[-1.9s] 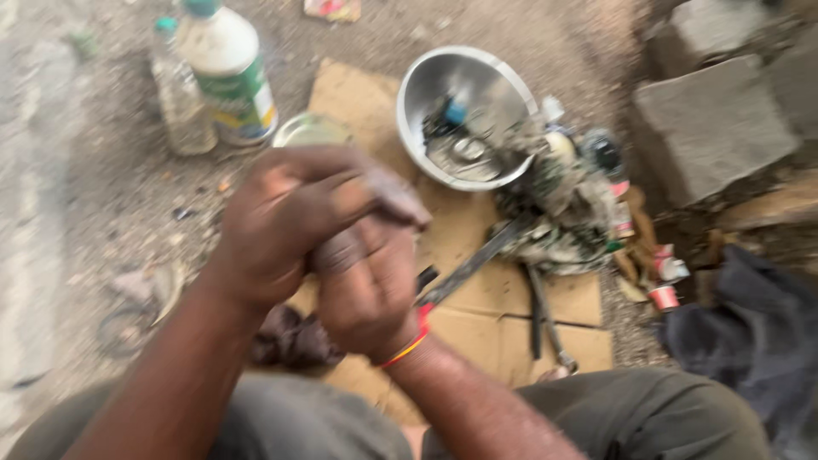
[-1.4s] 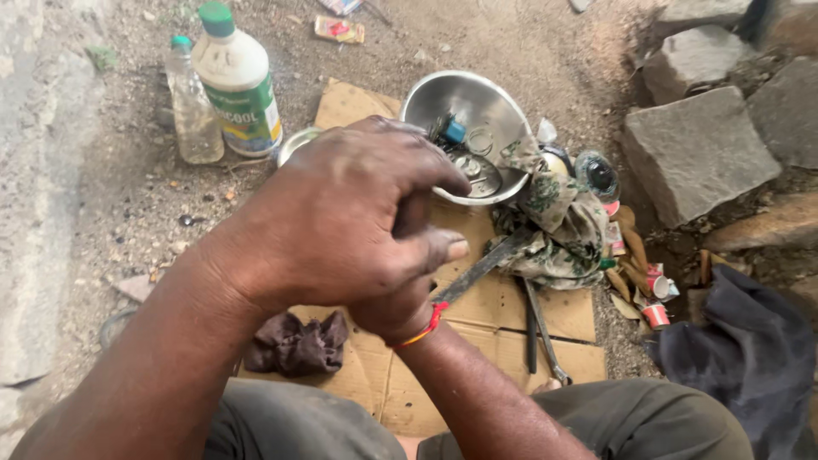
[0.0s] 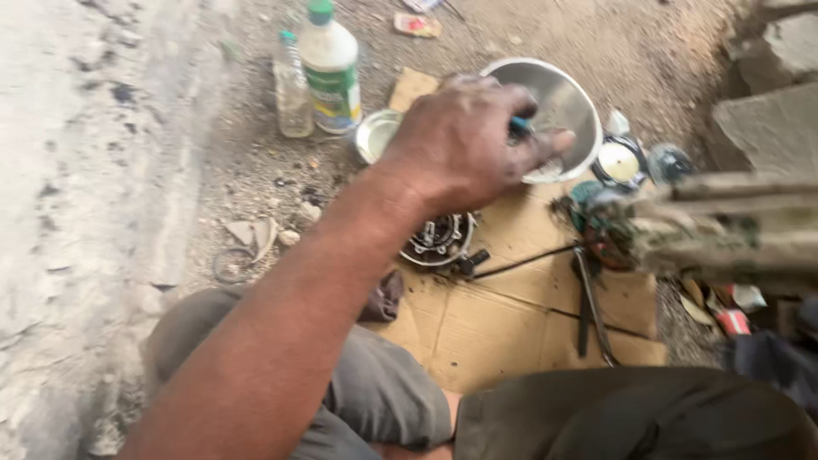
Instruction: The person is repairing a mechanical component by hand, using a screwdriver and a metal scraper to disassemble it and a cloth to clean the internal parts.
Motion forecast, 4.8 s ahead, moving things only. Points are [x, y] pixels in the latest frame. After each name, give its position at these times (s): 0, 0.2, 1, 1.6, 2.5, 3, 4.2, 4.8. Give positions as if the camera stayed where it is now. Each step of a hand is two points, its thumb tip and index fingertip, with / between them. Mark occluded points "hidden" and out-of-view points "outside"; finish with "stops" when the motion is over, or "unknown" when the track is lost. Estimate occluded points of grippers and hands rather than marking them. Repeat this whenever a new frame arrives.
green floral cloth: [716, 230] [690, 260] [495, 148] [499, 132] [482, 142] [495, 155] [577, 183] [628, 176]
flat metal scraper: [524, 262] [515, 258] hidden hidden hidden hidden [442, 233] [442, 233]
left hand: [562, 139]/[520, 106] [564, 135]/[522, 103] [426, 46]/[461, 24] [478, 123]/[526, 63] [474, 155]/[512, 157] [434, 110]/[449, 113] [420, 224]/[442, 214] [481, 244]/[478, 231]
right hand: [711, 81]/[678, 101] [625, 103]/[591, 116] [463, 125]/[455, 100] [441, 170]/[425, 172] [419, 205]/[415, 196] [431, 175]/[427, 163] [723, 115]/[675, 116] [783, 122]/[750, 82]

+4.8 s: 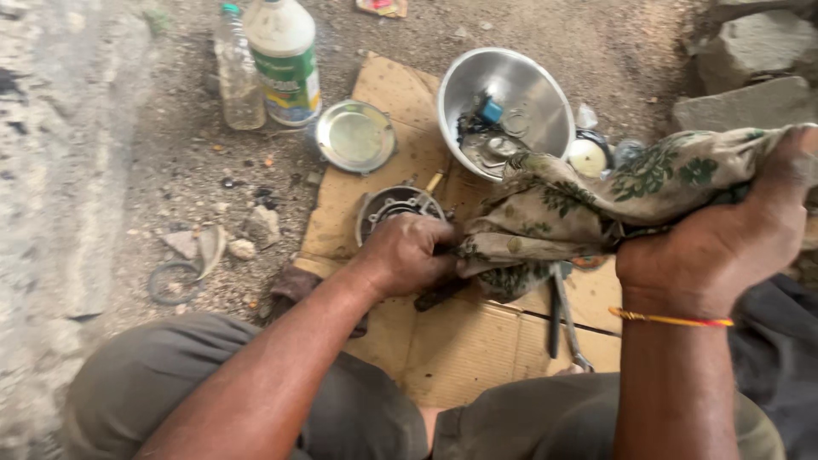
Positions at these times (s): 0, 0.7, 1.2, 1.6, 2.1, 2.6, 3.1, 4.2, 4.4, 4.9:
green floral cloth: [613, 198] [596, 214] [618, 231] [601, 231] [610, 218] [523, 198] [514, 200] [434, 169] [438, 188] [481, 203]
green-handled screwdriver: hidden hidden hidden hidden [605, 235] [503, 219] [490, 220] hidden hidden hidden
left hand: [458, 265]/[455, 250] [456, 212]/[440, 210] [463, 291]/[435, 280] [429, 258]/[432, 240] [431, 220]/[424, 204] [408, 233]/[431, 227] [404, 232]/[426, 227] [388, 173]/[388, 161] [396, 124]/[413, 94] [502, 224]/[513, 226]
right hand: [797, 164]/[755, 113] [783, 200]/[727, 168] [804, 211]/[752, 183] [782, 194]/[740, 181] [791, 196]/[739, 157] [659, 150]/[606, 147] [632, 147]/[591, 126] [428, 182]/[424, 166] [434, 193]/[414, 183] [409, 198]/[398, 193]

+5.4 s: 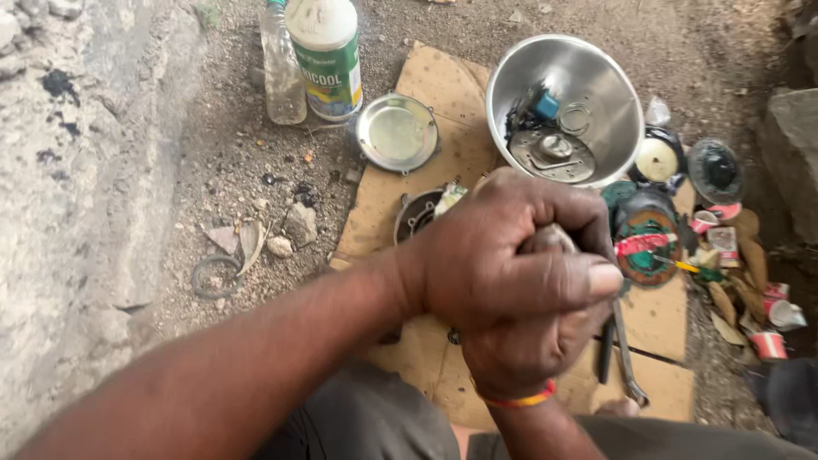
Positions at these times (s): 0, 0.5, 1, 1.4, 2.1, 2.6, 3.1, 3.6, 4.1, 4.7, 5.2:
green floral cloth: [452, 199] [455, 333] [545, 335] [491, 320] [544, 281] [443, 338] [458, 332] [476, 324] [496, 287] [449, 205] [453, 313]
left hand: [605, 274]/[581, 276] [534, 142]/[525, 159] [660, 226]/[633, 164] [633, 160]/[593, 131] [651, 96]/[604, 88] [689, 236]/[646, 133] [678, 284]/[671, 175] [711, 220]/[644, 111] [789, 274]/outside [602, 280]/[614, 279] [640, 201]/[593, 193]
right hand: [468, 235]/[463, 233] [483, 167]/[464, 160] [441, 218]/[437, 193] [551, 267]/[537, 254] [613, 255]/[595, 223] [464, 251]/[487, 230] [470, 267]/[475, 270] [458, 300]/[518, 236] [496, 230]/[509, 215] [532, 266]/[518, 247] [565, 216]/[537, 183]

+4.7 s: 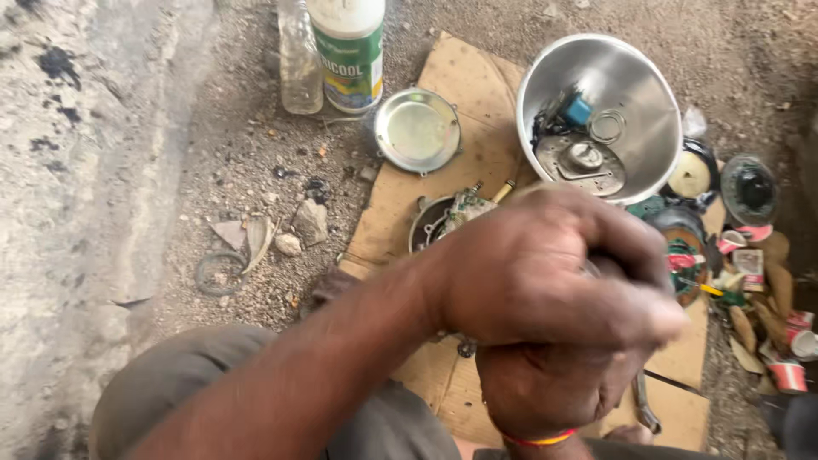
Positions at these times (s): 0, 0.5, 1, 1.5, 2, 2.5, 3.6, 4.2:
green floral cloth: [463, 212] [463, 329] [595, 235] [683, 299] [659, 292] stops
dark brown rag: [329, 290] [329, 290] [329, 290] [329, 290] [353, 383] [443, 416] [477, 269] [461, 237]
green-handled screwdriver: hidden hidden hidden hidden hidden hidden [570, 228] [536, 191]
left hand: [632, 309]/[639, 302] [684, 226]/[622, 207] [632, 237]/[651, 222] [611, 172]/[618, 153] [592, 176]/[605, 181] [589, 216]/[566, 190] [555, 253]/[572, 208] [542, 236]/[547, 208]
right hand: [549, 280]/[532, 258] [587, 229]/[558, 189] [631, 200]/[646, 190] [632, 259]/[627, 244] [400, 329]/[404, 319] [537, 325]/[514, 344] [514, 202]/[563, 198] [505, 258]/[566, 213]

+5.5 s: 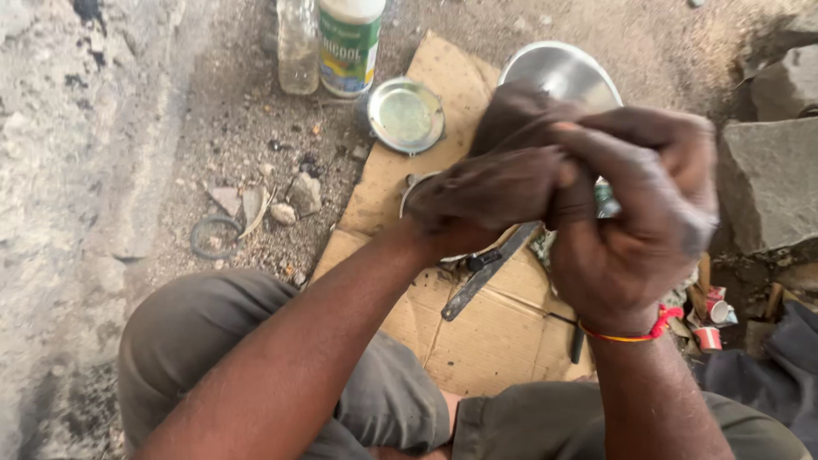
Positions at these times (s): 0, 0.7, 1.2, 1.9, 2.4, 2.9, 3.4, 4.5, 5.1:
dark brown rag: [498, 166] [530, 172] [484, 222] [506, 228] [529, 201] [548, 178] [755, 152] hidden hidden
green-handled screwdriver: hidden hidden hidden hidden hidden hidden [513, 190] [482, 170] [480, 171]
left hand: [569, 195]/[581, 153] [529, 225]/[546, 175] [575, 106]/[587, 44] [629, 147]/[603, 158] [552, 96]/[553, 125] [473, 166]/[487, 148] [469, 217]/[476, 208] [478, 201]/[460, 200] [483, 201]/[468, 202]
right hand: [553, 132]/[557, 120] [539, 147]/[569, 124] [548, 153]/[518, 178] [584, 174]/[555, 160] [501, 157]/[488, 139] [567, 135]/[538, 158] [748, 130]/[729, 129] [471, 85]/[469, 112] [511, 70]/[499, 136]

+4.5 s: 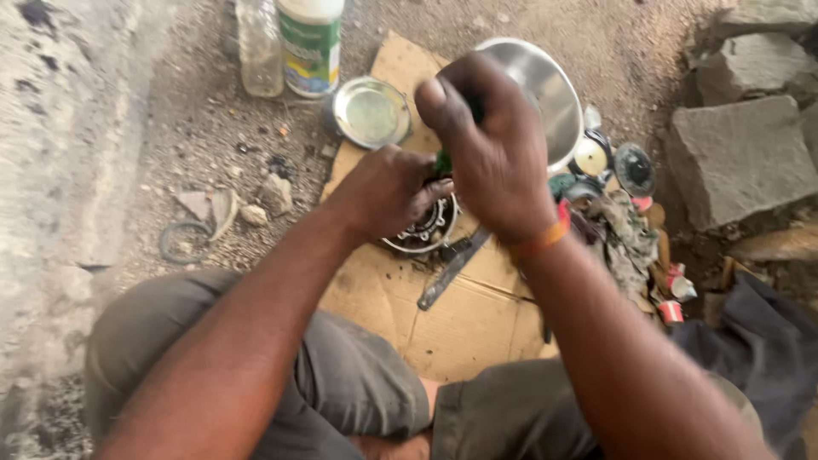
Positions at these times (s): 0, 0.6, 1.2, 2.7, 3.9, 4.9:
green-handled screwdriver: [447, 156] [445, 157] hidden [473, 130] [489, 125] [485, 128]
left hand: [449, 189]/[432, 190] [453, 189]/[439, 191] [444, 199]/[421, 205] [484, 168]/[454, 145] [496, 162]/[480, 143] [490, 173]/[466, 151]
right hand: [423, 69]/[426, 98] [457, 52]/[455, 119] [417, 94]/[404, 116] [473, 120]/[481, 90] [484, 117]/[491, 78] [494, 113]/[489, 91]

